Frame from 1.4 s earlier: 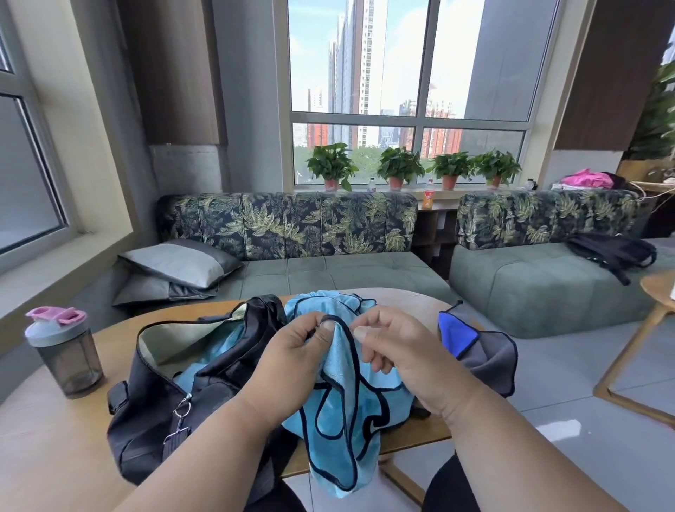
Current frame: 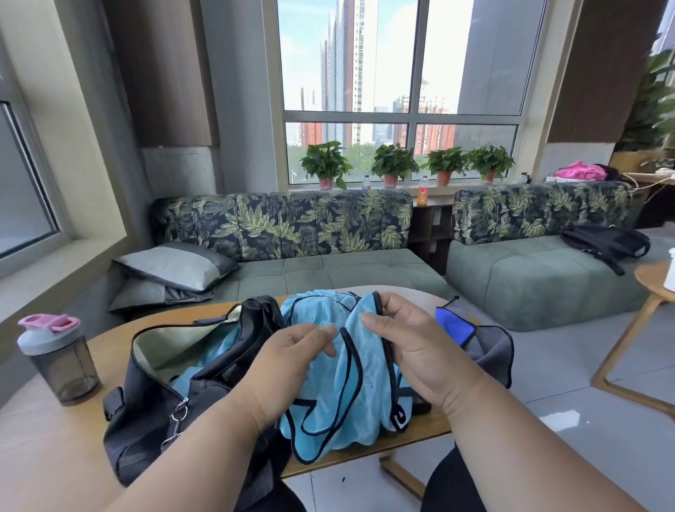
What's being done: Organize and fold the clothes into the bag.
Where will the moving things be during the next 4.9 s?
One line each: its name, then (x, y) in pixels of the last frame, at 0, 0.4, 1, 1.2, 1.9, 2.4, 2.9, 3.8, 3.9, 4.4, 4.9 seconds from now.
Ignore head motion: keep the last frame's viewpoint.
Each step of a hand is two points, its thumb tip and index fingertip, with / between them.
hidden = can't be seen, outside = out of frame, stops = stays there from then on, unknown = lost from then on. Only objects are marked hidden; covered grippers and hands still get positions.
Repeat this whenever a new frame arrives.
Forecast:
light blue sports vest with black trim: (346, 389) (357, 384) (352, 387) (352, 376) (376, 312) (369, 312) (366, 358) (337, 374) (342, 382) (355, 385) (349, 390)
left hand: (336, 324)/(327, 356) (345, 333)/(348, 359) (335, 325)/(330, 348) (276, 322)/(287, 280) (201, 86)/(167, 45) (154, 80)/(159, 101) (210, 157)/(214, 173) (331, 247)/(308, 214) (326, 264)/(305, 228) (295, 278)/(275, 239) (279, 269)/(303, 236)
right hand: (361, 318)/(353, 309) (368, 317)/(363, 306) (367, 315)/(363, 322) (399, 273)/(392, 291) outside/(545, 29) outside/(561, 37) (497, 87)/(478, 103) (331, 250)/(302, 265) (335, 249)/(308, 260) (364, 259)/(357, 247) (353, 244)/(342, 263)

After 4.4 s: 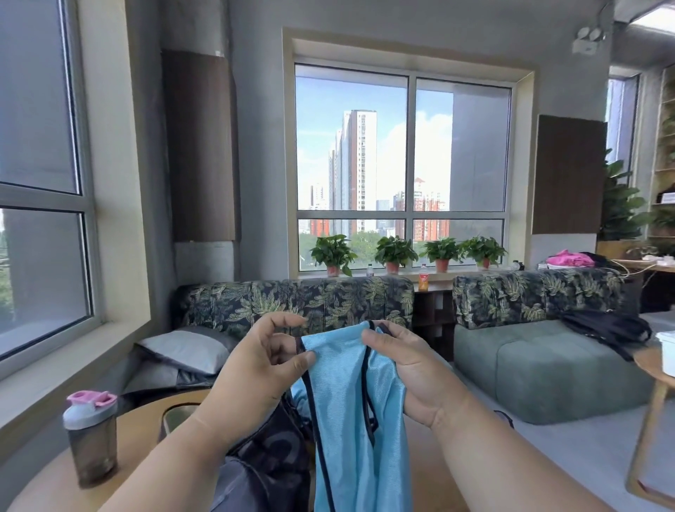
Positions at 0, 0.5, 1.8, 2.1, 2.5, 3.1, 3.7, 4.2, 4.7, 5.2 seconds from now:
light blue sports vest with black trim: (356, 433) (352, 438) (364, 449) (360, 469) (346, 475) (328, 470) (325, 479) (320, 477) (344, 503) (371, 511)
left hand: (315, 353)/(303, 325) (305, 346)/(321, 323) (320, 350)/(317, 370) (350, 368)/(348, 386) (328, 329)/(330, 345) (298, 290)/(307, 296) (280, 292)/(288, 299) (261, 303)/(271, 307) (294, 345)/(287, 347) (348, 394)/(355, 394)
right hand: (361, 339)/(357, 331) (353, 329)/(347, 343) (366, 343)/(369, 339) (352, 358)/(360, 356) (379, 388)/(376, 383) (342, 484)/(349, 461) (379, 499)/(390, 500) (401, 493)/(407, 491) (377, 445)/(377, 429) (364, 395)/(361, 388)

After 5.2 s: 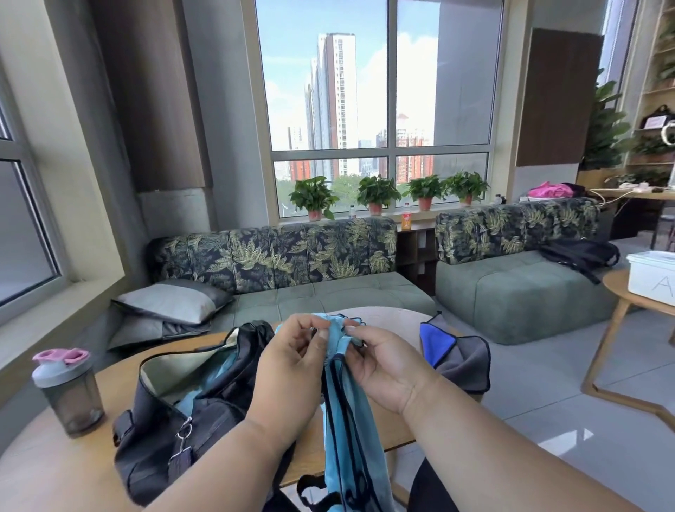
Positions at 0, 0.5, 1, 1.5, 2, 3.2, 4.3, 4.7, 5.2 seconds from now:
light blue sports vest with black trim: (350, 438) (353, 437) (347, 433) (339, 428) (344, 428) (327, 419) (314, 409) (323, 403) (323, 396)
left hand: (323, 332)/(330, 331) (337, 348)/(331, 335) (320, 339)/(321, 337) (310, 330)/(314, 324) (304, 328)/(318, 324) (297, 315)/(298, 303) (240, 309)/(236, 300) (226, 289)/(224, 284) (231, 290)/(228, 290)
right hand: (342, 332)/(338, 325) (353, 329)/(341, 324) (349, 335)/(334, 322) (333, 341)/(328, 333) (331, 338)/(344, 329) (341, 389)/(329, 381) (344, 378)/(364, 387) (347, 358)/(347, 347) (338, 344)/(352, 344)

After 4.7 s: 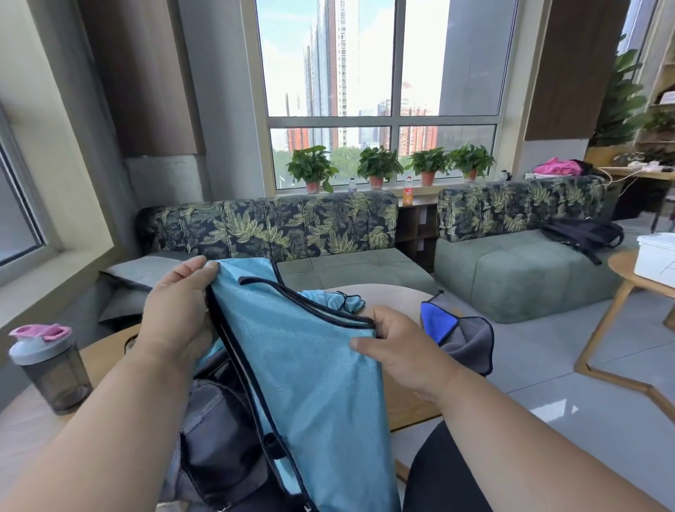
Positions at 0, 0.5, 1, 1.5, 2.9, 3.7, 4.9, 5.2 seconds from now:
light blue sports vest with black trim: (322, 391) (322, 383) (321, 376) (343, 375) (352, 376) (337, 394) (335, 379) (341, 387)
left hand: (214, 265)/(212, 260) (221, 266)/(219, 266) (227, 260)/(234, 265) (301, 337)/(351, 363) (306, 339)/(304, 330) (305, 310)/(297, 298) (302, 321)/(321, 325) (298, 319)/(317, 329)
right hand: (349, 344)/(349, 331) (341, 330)/(356, 330) (329, 335)/(335, 326) (334, 297)/(330, 285) (371, 301)/(363, 289) (354, 366)/(338, 363) (365, 307)/(350, 313) (365, 335)/(356, 332)

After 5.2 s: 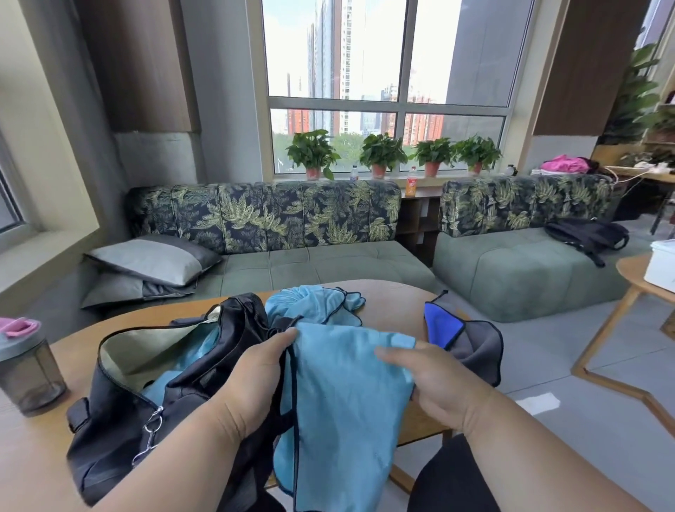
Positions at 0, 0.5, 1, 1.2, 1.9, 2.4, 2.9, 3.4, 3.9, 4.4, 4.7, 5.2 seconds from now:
light blue sports vest with black trim: (343, 410) (364, 413) (360, 401) (356, 390) (363, 402) (357, 386) (363, 369) (396, 294) (371, 392) (372, 402) (383, 393) (382, 378)
left hand: (296, 328)/(317, 340) (335, 360)/(332, 366) (302, 344)/(310, 361) (300, 325)/(290, 352) (306, 325)/(327, 328) (285, 327)/(298, 338) (305, 296)/(303, 313) (335, 251)/(331, 276) (308, 404)/(298, 428) (309, 418)/(297, 439) (331, 370)/(323, 389) (347, 327)/(340, 337)
right hand: (373, 351)/(361, 346) (371, 341)/(360, 339) (384, 332)/(374, 328) (401, 331)/(390, 316) (398, 352)/(374, 343) (402, 324)/(390, 324) (415, 304)/(405, 306) (443, 258)/(434, 258) (408, 428)/(425, 436) (425, 424)/(430, 437) (442, 387)/(435, 392) (421, 349)/(430, 350)

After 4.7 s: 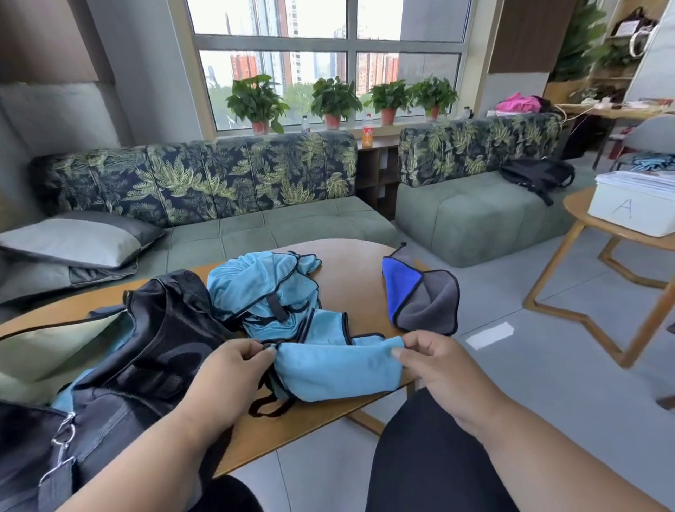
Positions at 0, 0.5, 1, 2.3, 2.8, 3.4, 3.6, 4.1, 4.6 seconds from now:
light blue sports vest with black trim: (332, 364) (338, 343) (340, 345) (349, 299) (314, 370) stops
left hand: (273, 347)/(266, 369) (296, 295)/(290, 306) (311, 364)/(307, 351) (287, 363)/(287, 361) (270, 426)/(275, 372) (297, 426)/(301, 402) (295, 423)/(298, 397) (294, 429)/(295, 400) (295, 432)/(294, 398)
right hand: (394, 349)/(387, 355) (376, 307)/(386, 307) (368, 342)/(388, 359) (368, 274)/(364, 260) (321, 419)/(290, 394) (374, 369)/(367, 354) (368, 365)/(369, 361) (373, 328)/(365, 339) (359, 352)/(363, 357)

